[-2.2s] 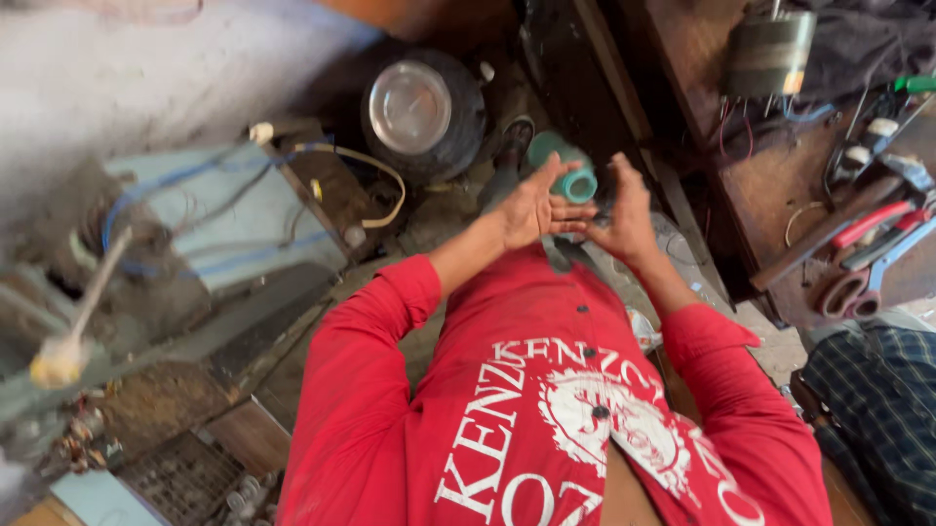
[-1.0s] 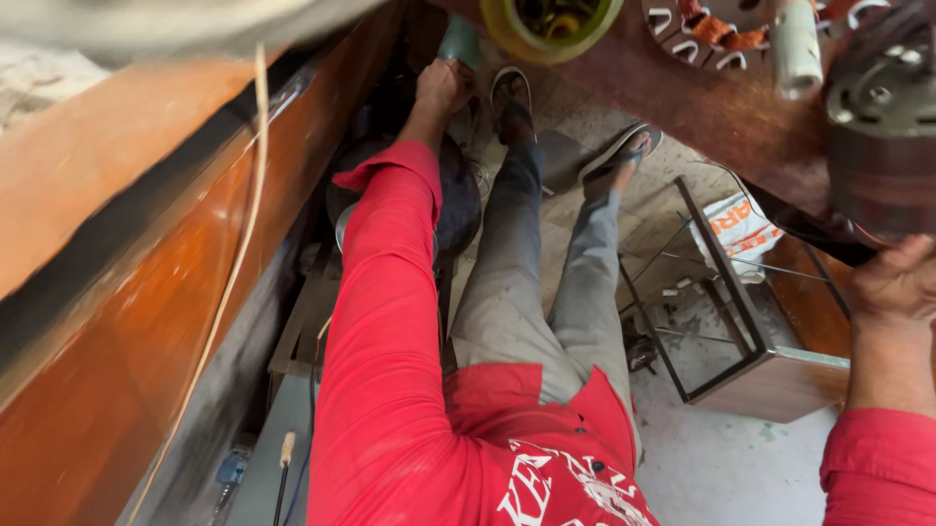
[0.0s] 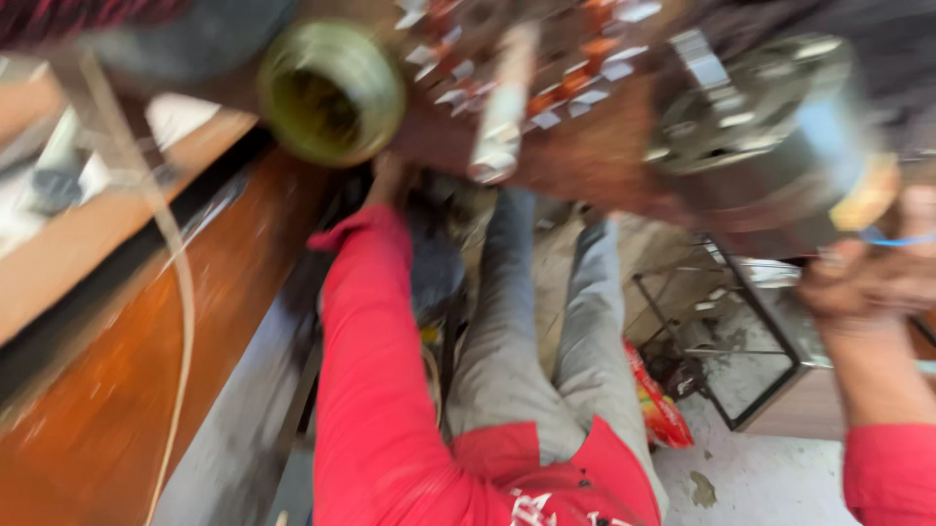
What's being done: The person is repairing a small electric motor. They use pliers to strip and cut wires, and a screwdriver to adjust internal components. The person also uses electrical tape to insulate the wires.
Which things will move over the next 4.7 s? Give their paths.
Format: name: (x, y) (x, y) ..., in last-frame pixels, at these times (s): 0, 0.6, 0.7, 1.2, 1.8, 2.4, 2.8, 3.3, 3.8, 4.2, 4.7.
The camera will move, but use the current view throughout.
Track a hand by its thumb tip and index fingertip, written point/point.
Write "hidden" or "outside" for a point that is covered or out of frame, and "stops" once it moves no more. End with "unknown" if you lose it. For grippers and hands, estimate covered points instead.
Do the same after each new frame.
green plastic bottle: hidden hidden hidden (417, 137) (413, 144) (412, 143) (414, 146) (415, 149) (415, 146) (418, 150) (421, 156)
left hand: (428, 174)/(415, 164) (437, 166)/(421, 157) (439, 162)/(423, 153) (430, 156)/(414, 149) (431, 161)/(414, 155) (434, 162)/(415, 156) (433, 161)/(412, 150) (433, 171)/(411, 160) (435, 170)/(411, 161) (447, 168)/(418, 155) (444, 171)/(415, 159)
right hand: (836, 239)/(888, 192) (854, 231)/(927, 178) (857, 229)/(930, 177) (864, 203)/(935, 151) (866, 198)/(935, 145) (866, 201)/(934, 148) (872, 205)/outside (864, 230)/outside stops

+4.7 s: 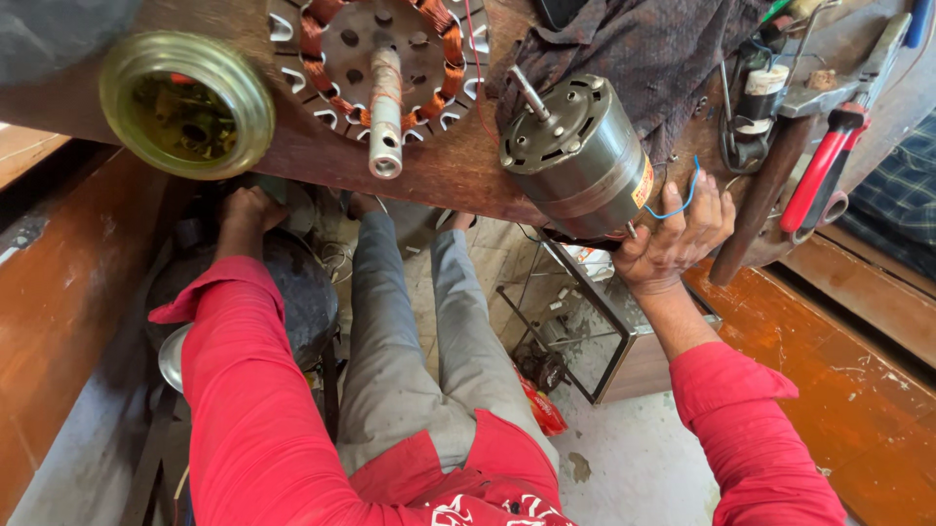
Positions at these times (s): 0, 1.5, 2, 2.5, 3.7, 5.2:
green plastic bottle: (272, 191) hidden hidden hidden (265, 171) (454, 424)
small cylindrical electric motor: (578, 158) (548, 175) (531, 167) (542, 168) (579, 151) (494, 94)
left hand: (301, 206)/(266, 196) (298, 191)/(276, 179) unknown
right hand: (641, 224)/(673, 182) (533, 258)/(536, 240) (527, 244)/(530, 225) (535, 244)/(531, 231) (575, 228)/(570, 213) (489, 166)/(463, 167)

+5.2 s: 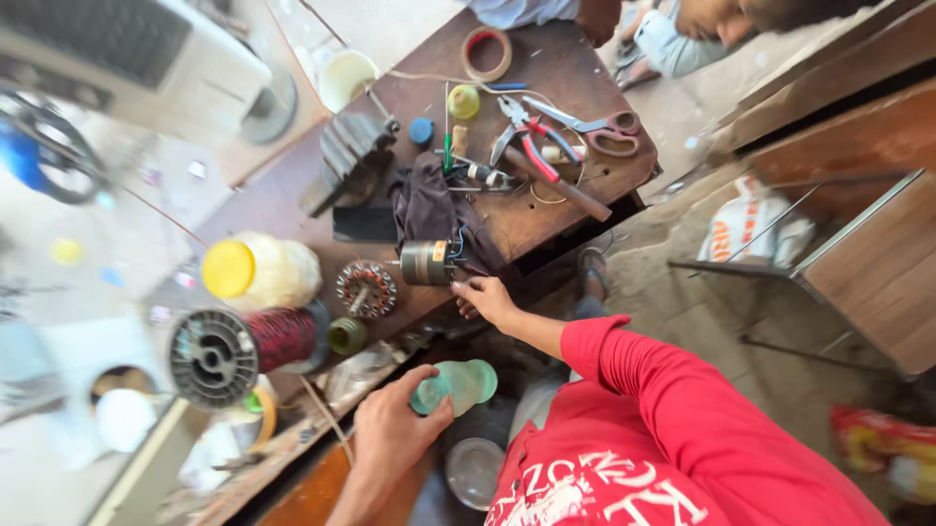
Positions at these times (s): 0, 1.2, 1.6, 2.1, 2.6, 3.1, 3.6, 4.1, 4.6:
green plastic bottle: (455, 387) (533, 24) hidden hidden hidden hidden hidden hidden hidden
left hand: (449, 399)/(435, 370) (444, 171)/(416, 147) (432, 278)/(405, 269) (440, 272)/(410, 259) stops
right hand: (455, 283)/(455, 292) (439, 278)/(441, 275) (461, 287)/(458, 289) (474, 282)/(472, 285) stops

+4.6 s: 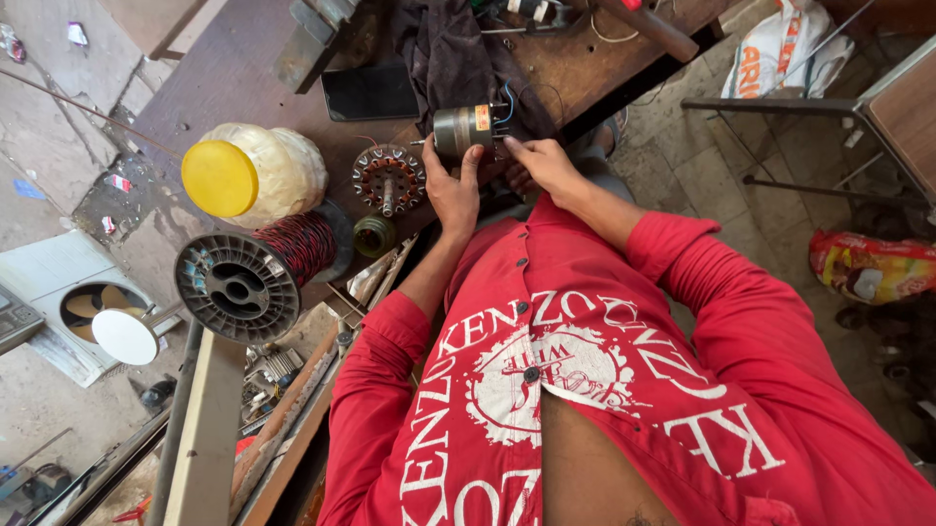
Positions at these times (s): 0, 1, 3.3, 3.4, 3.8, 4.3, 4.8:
red and black handled pliers: hidden hidden hidden (622, 11) (540, 150) (537, 159) (541, 160)
left hand: (478, 147)/(433, 132) (493, 131)/(429, 107) (494, 136)/(427, 107) (496, 136)/(429, 109) (489, 148)/(422, 121) (492, 154)/(423, 129) (493, 157)/(425, 132)
right hand: (508, 151)/(505, 158) (510, 59)/(512, 51) unknown

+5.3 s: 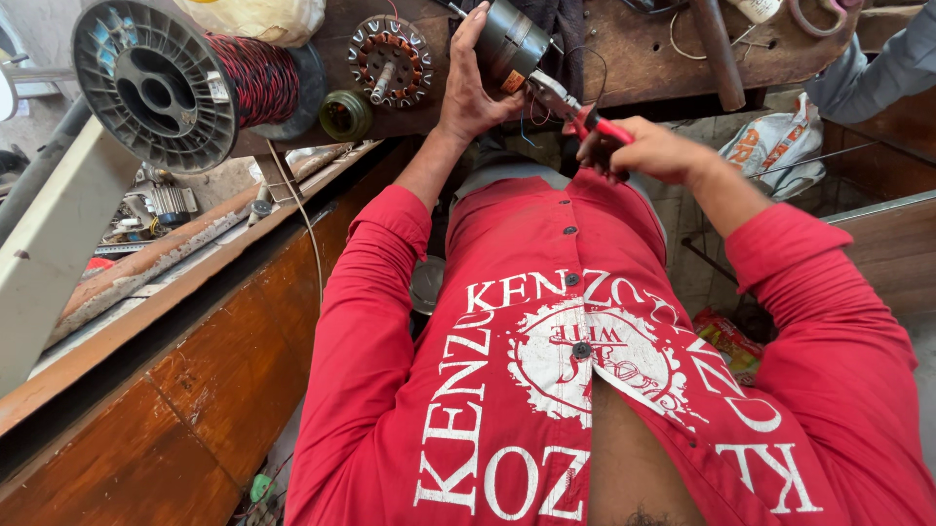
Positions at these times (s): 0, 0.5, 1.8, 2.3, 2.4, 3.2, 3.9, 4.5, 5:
small cylindrical electric motor: (510, 45) (508, 43) (508, 42) (509, 42) (508, 44) (514, 35) (494, 31) (493, 29) (503, 32)
red and black handled pliers: (576, 114) (583, 107) (574, 115) (576, 111) (576, 103) outside stops
left hand: (531, 83)/(482, 12) (527, 79)/(477, 10) (531, 82)/(480, 8) (532, 85)/(480, 11) (531, 84)/(479, 11) (524, 64)/outside (502, 63)/outside (499, 60)/outside (516, 61)/outside
right hand: (615, 161)/(591, 144) (608, 157)/(590, 118) (618, 163)/(582, 149) (609, 159)/(582, 139) (603, 146)/(587, 121) (577, 55)/(582, 43) (512, 66)/(519, 57) (512, 66)/(523, 58) (525, 58)/(529, 55)

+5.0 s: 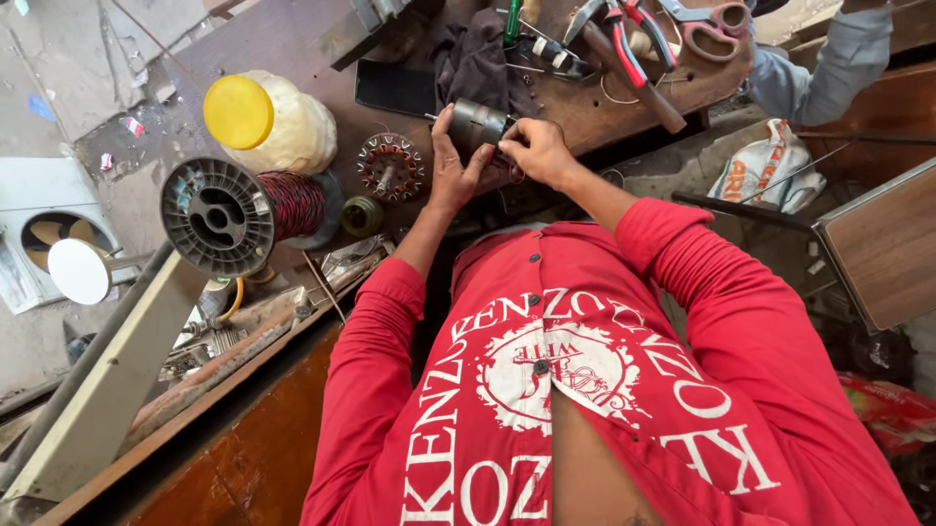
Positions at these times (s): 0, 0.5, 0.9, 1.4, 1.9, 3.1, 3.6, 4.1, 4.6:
left hand: (492, 145)/(447, 102) (493, 147)/(450, 104) (497, 147)/(452, 103) (496, 147)/(452, 105) (496, 143)/(453, 101) (499, 128)/(458, 87) stops
right hand: (500, 142)/(503, 140) (504, 146)/(508, 141) (508, 149)/(507, 154) (528, 140)/(519, 137) (525, 141)/(518, 138) (540, 123)/(528, 117) (530, 116)/(527, 114) stops

